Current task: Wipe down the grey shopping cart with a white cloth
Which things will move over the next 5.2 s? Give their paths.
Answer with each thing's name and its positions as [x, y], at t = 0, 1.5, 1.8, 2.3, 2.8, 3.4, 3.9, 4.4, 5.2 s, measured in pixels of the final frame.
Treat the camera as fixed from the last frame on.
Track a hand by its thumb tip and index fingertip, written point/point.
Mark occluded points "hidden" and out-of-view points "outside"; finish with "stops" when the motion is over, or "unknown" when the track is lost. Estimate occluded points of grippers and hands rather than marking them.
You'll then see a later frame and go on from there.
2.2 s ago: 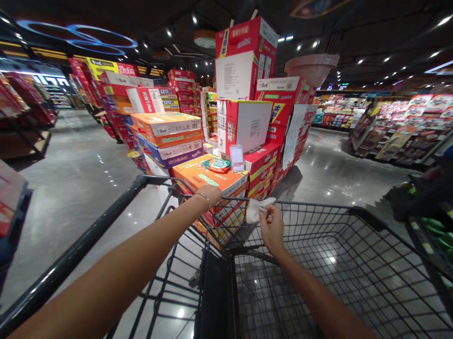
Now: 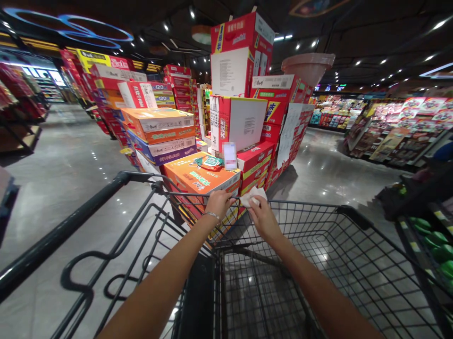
white cloth: [252, 197] [248, 207] [260, 211] [272, 209] [259, 197] [295, 198] [264, 200] [268, 210] [266, 213]
right hand: [251, 209]/[247, 200] [254, 213]/[246, 207] [268, 219]/[256, 213] [278, 219]/[269, 213] [266, 205]/[257, 196] [299, 207]/[292, 197] [269, 208]/[261, 198] [274, 216]/[265, 210] [272, 218]/[266, 212]

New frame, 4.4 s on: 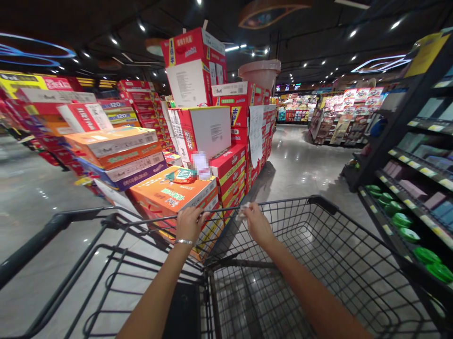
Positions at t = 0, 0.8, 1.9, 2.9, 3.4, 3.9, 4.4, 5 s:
white cloth: [243, 213] [242, 215] [235, 214] [239, 218] [249, 231] [241, 207] [242, 219] [252, 210]
left hand: [208, 212]/[203, 216] [208, 211]/[204, 216] [211, 212]/[204, 217] [225, 220]/[219, 210] stops
right hand: [249, 217]/[240, 213] [247, 219]/[241, 214] [241, 220]/[234, 216] [246, 222]/[238, 218] [255, 235]/[248, 233] [246, 219]/[238, 212] [249, 225]/[239, 222] [257, 218]/[249, 209]

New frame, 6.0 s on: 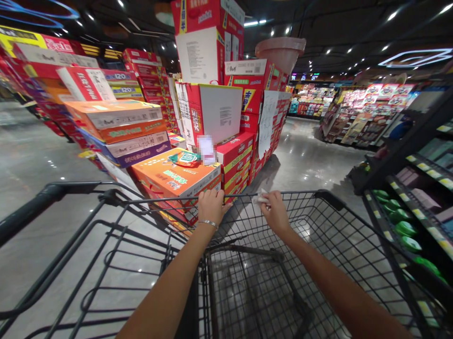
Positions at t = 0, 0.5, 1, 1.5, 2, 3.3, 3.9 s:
white cloth: [260, 198] [265, 207] [266, 215] [269, 197] [271, 194] [281, 199] [269, 188]
right hand: [264, 203]/[260, 198] [268, 211]/[263, 208] [268, 220]/[264, 217] [270, 198]/[271, 196] [274, 198]/[275, 192] [278, 199]/[280, 198] [276, 200]/[264, 189]

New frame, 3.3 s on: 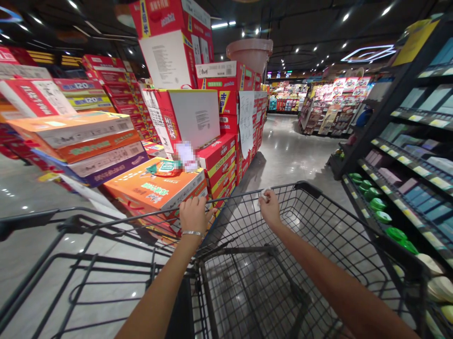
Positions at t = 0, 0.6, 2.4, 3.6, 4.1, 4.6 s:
white cloth: [265, 197] [253, 187] [284, 188] [287, 196] [279, 188] [266, 200]
right hand: [262, 197]/[264, 196] [260, 199]/[247, 189] [283, 190]/[287, 186] [282, 191]/[282, 192] [272, 185]/[273, 187] [262, 199]/[262, 202]

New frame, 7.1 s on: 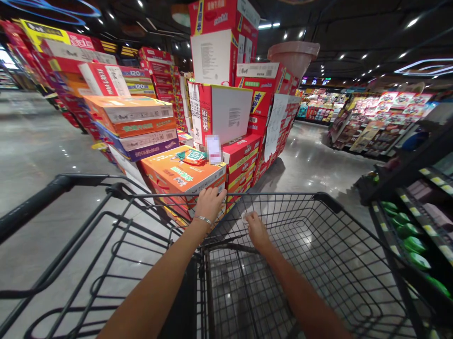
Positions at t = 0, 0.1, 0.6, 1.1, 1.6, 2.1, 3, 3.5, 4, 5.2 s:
white cloth: [247, 215] [247, 214] [243, 201] [237, 205] [239, 218] [233, 200] [232, 221] [219, 209] [225, 220] [219, 215]
left hand: [222, 204]/[225, 193] [223, 204]/[225, 194] [224, 201]/[226, 194] [227, 201]/[228, 195] [227, 204]/[228, 195] [219, 198]/[225, 195] [210, 201]/[218, 191] [214, 200]/[216, 194] [212, 202]/[219, 192] [215, 200]/[217, 198]
right hand: [253, 225]/[244, 220] [253, 226]/[244, 220] [248, 207]/[242, 202] [242, 215]/[234, 210] [246, 226]/[238, 225] [237, 204]/[230, 199] [239, 227]/[232, 225] [223, 213]/[216, 211] [230, 225]/[224, 223] [223, 224]/[213, 218]

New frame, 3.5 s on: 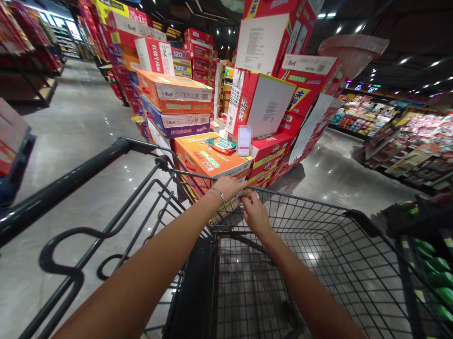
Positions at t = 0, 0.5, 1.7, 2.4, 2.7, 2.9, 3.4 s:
white cloth: [243, 201] [244, 212] [240, 206] [242, 216] [230, 196] [229, 204] [234, 218]
left hand: [241, 191]/[243, 185] [239, 191]/[246, 184] [242, 190]/[243, 189] [216, 190]/[220, 183] [211, 189]/[216, 181] stops
right hand: [247, 205]/[240, 201] [248, 218]/[242, 214] [243, 215]/[235, 207] [247, 227]/[241, 223] [238, 208]/[229, 200] [236, 213]/[227, 205] [240, 226]/[232, 222]

